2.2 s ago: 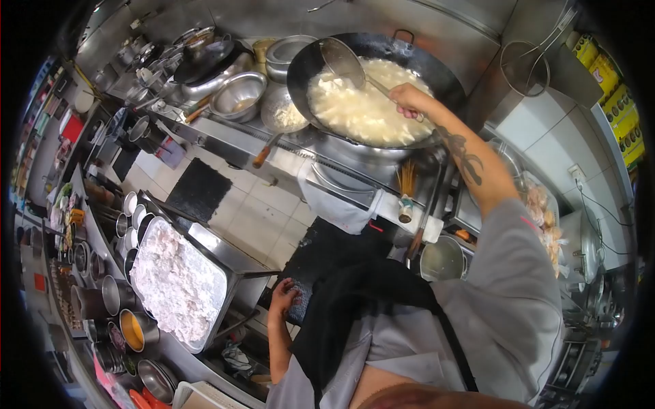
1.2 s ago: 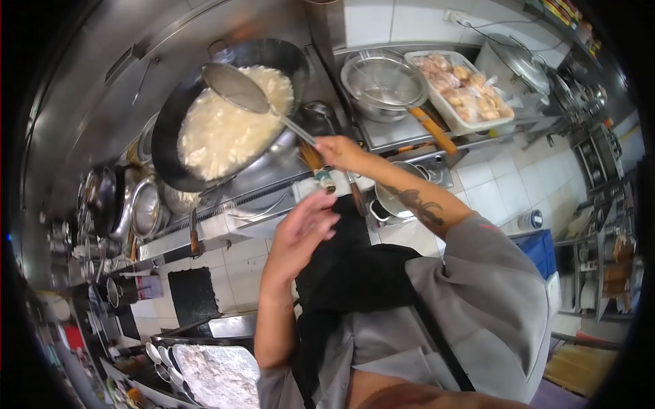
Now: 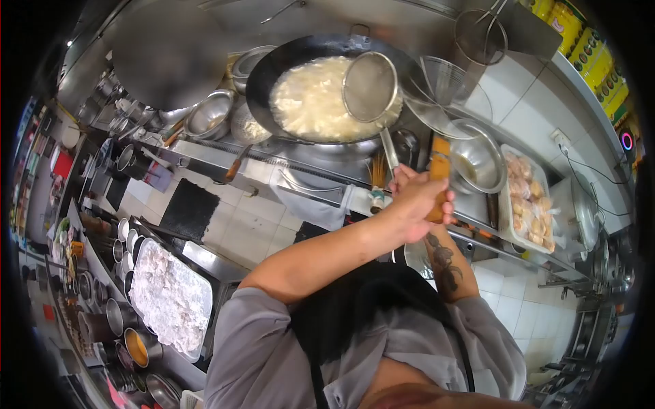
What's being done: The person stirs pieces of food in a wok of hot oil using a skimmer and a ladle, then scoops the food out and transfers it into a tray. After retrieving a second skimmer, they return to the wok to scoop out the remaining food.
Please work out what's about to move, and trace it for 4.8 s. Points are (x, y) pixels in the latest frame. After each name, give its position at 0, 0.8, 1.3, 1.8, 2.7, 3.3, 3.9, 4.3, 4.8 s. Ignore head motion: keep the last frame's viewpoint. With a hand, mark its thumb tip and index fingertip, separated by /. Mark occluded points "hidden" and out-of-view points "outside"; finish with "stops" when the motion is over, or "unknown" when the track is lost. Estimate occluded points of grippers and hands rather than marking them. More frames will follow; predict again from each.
fine mesh skimmer with metal handle: (369, 88) (303, 90) (308, 73) (307, 61) (334, 46) (307, 62) (308, 42) (304, 52) (303, 41)
wire spider strainer with wooden handle: (446, 97) (254, 76) (264, 88) (284, 95) (299, 91) (290, 75) (290, 73) (288, 73) (298, 79)
clump of pale battered food pieces: hidden hidden hidden (297, 107) (296, 89) (284, 78) (281, 78) (284, 78) (294, 85)
left hand: (447, 182)/(447, 183) (248, 139)/(248, 139) (270, 133)/(272, 131) (276, 126)/(276, 123) (297, 131)/(299, 130) (288, 126)/(293, 126) (291, 126)/(292, 124) (290, 125)/(291, 125) (294, 123)/(298, 124)
right hand: (396, 170)/(391, 171) (391, 144)/(387, 146) (347, 128)/(344, 133) (349, 117)/(346, 123) (403, 127)/(398, 133) (405, 135)/(396, 134) (399, 130)/(391, 122) (381, 127)/(376, 129) (367, 118)/(362, 127)

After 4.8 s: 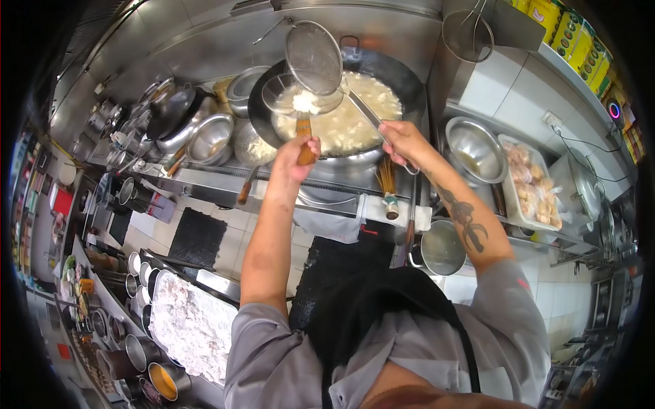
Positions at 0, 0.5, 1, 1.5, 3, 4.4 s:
fine mesh skimmer with metal handle: (313, 58) (322, 39) (314, 68) (317, 69) (325, 21) (324, 72)
clump of pale battered food pieces: (305, 102) (307, 97) (301, 83) (310, 92) (323, 97) (312, 96)
left hand: (308, 140)/(312, 140) (306, 139)/(309, 140) (304, 137)/(304, 134) (304, 132)/(306, 132) (316, 131)/(317, 131) (308, 128)/(308, 127)
right hand: (382, 128)/(377, 136) (395, 120)/(387, 120) (417, 117)/(410, 108) (414, 123)/(409, 130) (407, 115)/(396, 116) (402, 130)/(400, 141)

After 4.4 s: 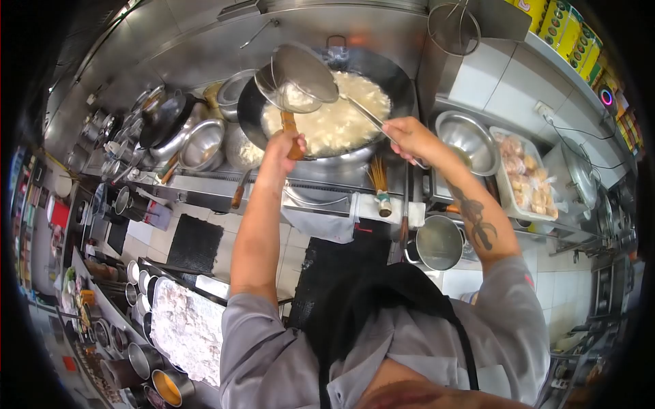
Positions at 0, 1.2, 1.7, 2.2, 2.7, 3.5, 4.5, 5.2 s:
fine mesh skimmer with metal handle: (307, 74) (281, 62) (296, 62) (293, 64) (276, 77) (270, 93) (285, 64) (293, 67)
wire spider strainer with wooden handle: (290, 86) (273, 94) (274, 96) (276, 97) (268, 98) (265, 104) (269, 102) (260, 103)
clump of pale battered food pieces: (298, 98) (289, 96) (290, 96) (295, 92) (280, 99) (276, 112) (288, 102) (280, 107)
left hand: (296, 130)/(295, 128) (283, 138)/(284, 137) (284, 139)/(285, 138) (287, 140)/(288, 140) (280, 137)/(281, 137) (280, 137)/(280, 137) (278, 140)/(279, 140) (272, 142)/(273, 141)
right hand: (387, 127)/(386, 138) (375, 124)/(376, 137) (382, 120)/(383, 132) (372, 117)/(373, 118) (376, 134)/(373, 139) (372, 142)/(374, 149) (368, 121)/(367, 125) (381, 114)/(382, 125)

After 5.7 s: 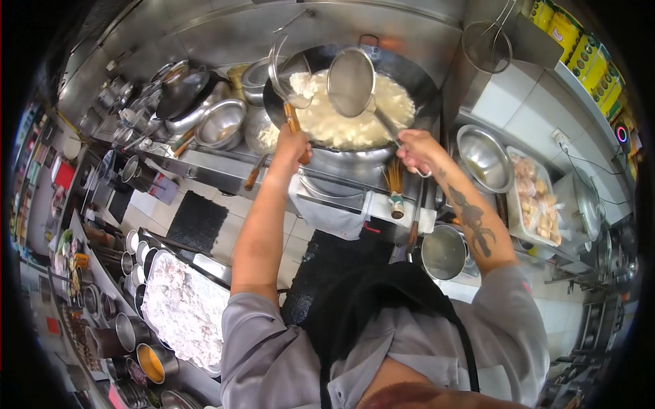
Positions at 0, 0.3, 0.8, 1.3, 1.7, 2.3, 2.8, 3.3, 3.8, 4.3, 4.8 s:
fine mesh skimmer with metal handle: (351, 82) (348, 100) (334, 66) (322, 61) (322, 57) (324, 48) (310, 69) (335, 53) (327, 49) (326, 49) (324, 42)
wire spider strainer with wooden handle: (291, 74) (292, 69) (309, 89) (305, 84) (306, 82) (310, 78) (303, 78) (303, 77) (305, 77) (292, 75) (297, 73)
clump of pale battered food pieces: (304, 85) (332, 101) (322, 96) (313, 91) (318, 86) (319, 77) (308, 86) (323, 85) (310, 82) (295, 76) (315, 74)
left hand: (305, 135)/(302, 128) (303, 136)/(300, 130) (314, 129)/(315, 128) (311, 129)/(311, 128) (308, 133)/(308, 130) (305, 129)/(305, 125) (302, 129)/(303, 126) (302, 123)/(301, 122) stops
right hand: (402, 136)/(396, 138) (395, 137)/(390, 139) (395, 137)/(390, 141) (410, 138)/(400, 140) (406, 125)/(397, 127) (401, 115)/(402, 117) (402, 127)/(402, 128) (398, 112)/(395, 116) (399, 108)/(396, 117) (409, 112)/(403, 116) (394, 106)/(391, 115)

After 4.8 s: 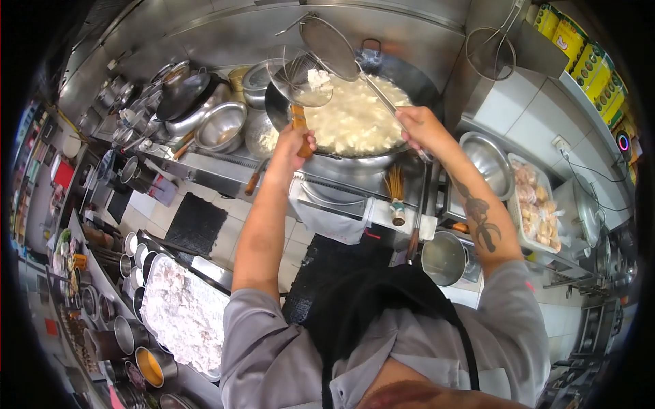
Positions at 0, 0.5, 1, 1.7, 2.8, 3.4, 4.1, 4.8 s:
fine mesh skimmer with metal handle: (330, 48) (357, 72) (351, 90) (357, 69) (360, 40) (384, 52) (419, 107) (403, 108)
wire spider strainer with wooden handle: (300, 79) (294, 71) (283, 76) (292, 83) (285, 59) (290, 52) (417, 65) (496, 165)
clump of pale battered food pieces: (318, 80) (311, 76) (317, 87) (313, 93) hidden hidden hidden hidden
left hand: (307, 129)/(307, 124) (307, 128)/(305, 122) (296, 128)/(296, 123) (300, 126)/(300, 124) (290, 112)/(291, 110) (288, 112)/(287, 107) (400, 121)/(403, 126) (495, 211)/(490, 217)
right hand: (399, 115)/(396, 124) (407, 128)/(400, 130) (395, 129)/(391, 131) (402, 119)/(395, 121) (425, 91)/(422, 98) (441, 127)/(438, 129) (426, 173)/(423, 177) (412, 208)/(410, 199)

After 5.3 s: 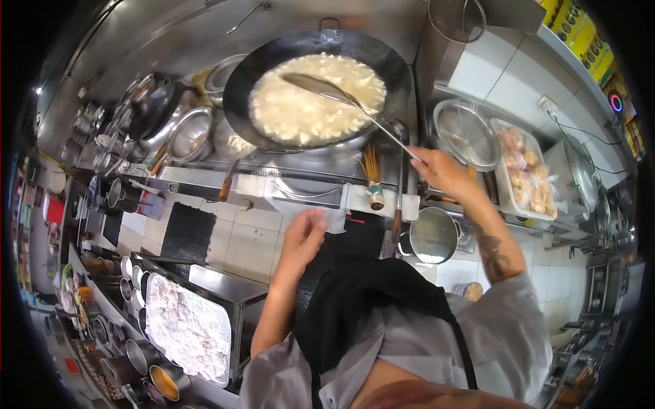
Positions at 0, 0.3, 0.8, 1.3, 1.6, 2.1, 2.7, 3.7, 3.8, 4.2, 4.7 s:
fine mesh skimmer with metal handle: (319, 88) (317, 110) (357, 50) (374, 87) (341, 79) (332, 52) (373, 98) (338, 74) (339, 75) (353, 68) (368, 96)
left hand: (325, 224)/(324, 215) (300, 285)/(298, 282) (297, 293)/(290, 289) (166, 360)/(174, 318) unknown
right hand: (415, 162)/(408, 147) (399, 149)/(399, 146) (418, 94)/(416, 94) (425, 108)/(421, 114) (366, 110)/(362, 116) (408, 93)/(404, 98) (433, 102)/(431, 107) (392, 107)/(389, 109) (392, 106)/(389, 109) (418, 105)/(408, 102) (420, 109)/(419, 111)

